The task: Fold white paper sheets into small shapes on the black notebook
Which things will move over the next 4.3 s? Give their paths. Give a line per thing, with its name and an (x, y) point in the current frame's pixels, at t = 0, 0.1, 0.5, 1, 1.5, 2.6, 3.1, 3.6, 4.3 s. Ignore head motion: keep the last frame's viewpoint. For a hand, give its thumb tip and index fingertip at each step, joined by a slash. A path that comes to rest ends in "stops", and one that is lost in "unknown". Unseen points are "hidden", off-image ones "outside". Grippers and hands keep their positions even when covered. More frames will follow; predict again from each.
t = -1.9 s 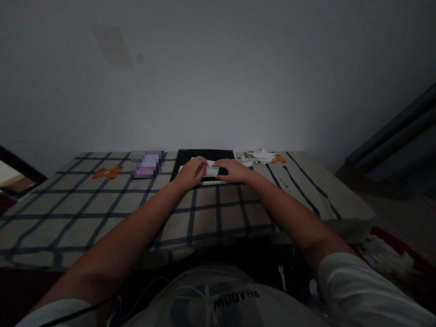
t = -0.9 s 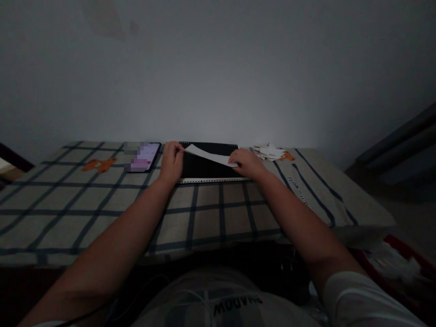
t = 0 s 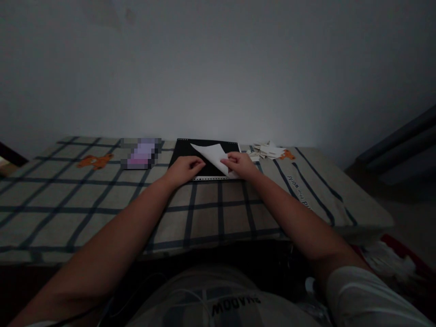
white paper sheet: (215, 155) (216, 156) (206, 148) (207, 150) (209, 150) (208, 150) (208, 145) (209, 150) (210, 154)
left hand: (205, 165)/(205, 166) (206, 161)/(205, 159) (210, 159)/(208, 154) (208, 156)/(201, 151) (206, 157)/(202, 154) (208, 157)/(204, 153) (212, 163)/(208, 158) (211, 162)/(208, 158) (202, 152)/(201, 154)
right hand: (219, 161)/(224, 164) (219, 158)/(222, 160) (215, 161)/(218, 167) (213, 161)/(215, 159) (217, 159)/(217, 160) (215, 158)/(220, 166) (213, 162)/(218, 166) (213, 165)/(220, 169) (219, 157)/(223, 161)

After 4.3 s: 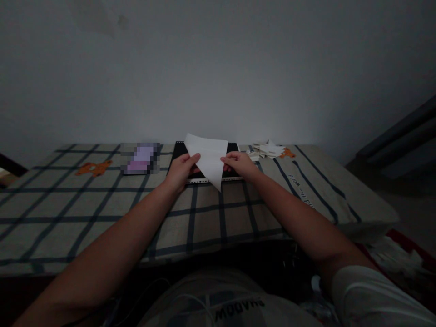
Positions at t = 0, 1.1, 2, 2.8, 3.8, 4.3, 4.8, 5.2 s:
white paper sheet: (209, 156) (208, 154) (214, 157) (214, 159) (217, 160) (216, 162) (215, 161) (221, 167)
left hand: (201, 154)/(200, 156) (197, 152)/(196, 157) (214, 174)/(215, 166) (214, 181)/(213, 170) (203, 174)/(209, 169) (202, 173)/(206, 167) (223, 184)/(217, 176) (219, 184)/(218, 174)
right hand: (218, 159)/(223, 163) (219, 158)/(222, 163) (223, 160)/(223, 165) (222, 171)/(217, 167) (228, 169)/(223, 170) (225, 171)/(221, 173) (222, 172)/(220, 172) (225, 161)/(220, 160)

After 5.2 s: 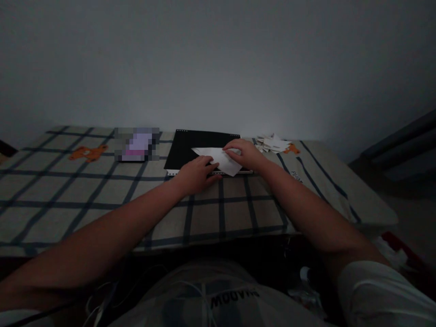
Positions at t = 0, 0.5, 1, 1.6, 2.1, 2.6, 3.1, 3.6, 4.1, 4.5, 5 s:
white paper sheet: (221, 159) (224, 174) (224, 174) (224, 174) (225, 174) (225, 174) (225, 176) (229, 172) (228, 173) (229, 171) (227, 169)
left hand: (219, 177)/(218, 167) (212, 167)/(212, 168) (213, 168)/(214, 163) (212, 169)/(212, 155) (212, 169)/(213, 155) (211, 172)/(212, 154) (213, 171)/(212, 155) (213, 169)/(214, 162) (211, 168)/(212, 162) stops
right hand: (226, 154)/(221, 152) (226, 156)/(223, 158) (221, 155)/(211, 149) (219, 156)/(210, 151) (219, 157)/(210, 151) (217, 164)/(211, 151) (214, 166)/(210, 153) (220, 165)/(212, 154) (217, 165)/(212, 154) (218, 165)/(211, 156) (214, 169)/(212, 155)

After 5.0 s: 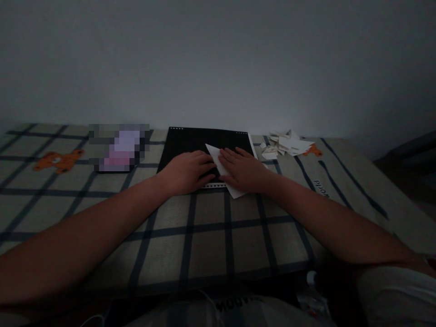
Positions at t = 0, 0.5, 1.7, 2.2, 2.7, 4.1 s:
white paper sheet: (234, 176) (232, 169) (229, 151) stops
left hand: (215, 176)/(214, 169) (214, 177)/(214, 167) (213, 174)/(211, 159) stops
right hand: (219, 178)/(216, 158) (221, 186)/(213, 157) (227, 167)/(217, 158) (233, 164)/(219, 159) (232, 166)/(216, 160) (230, 168)/(216, 162)

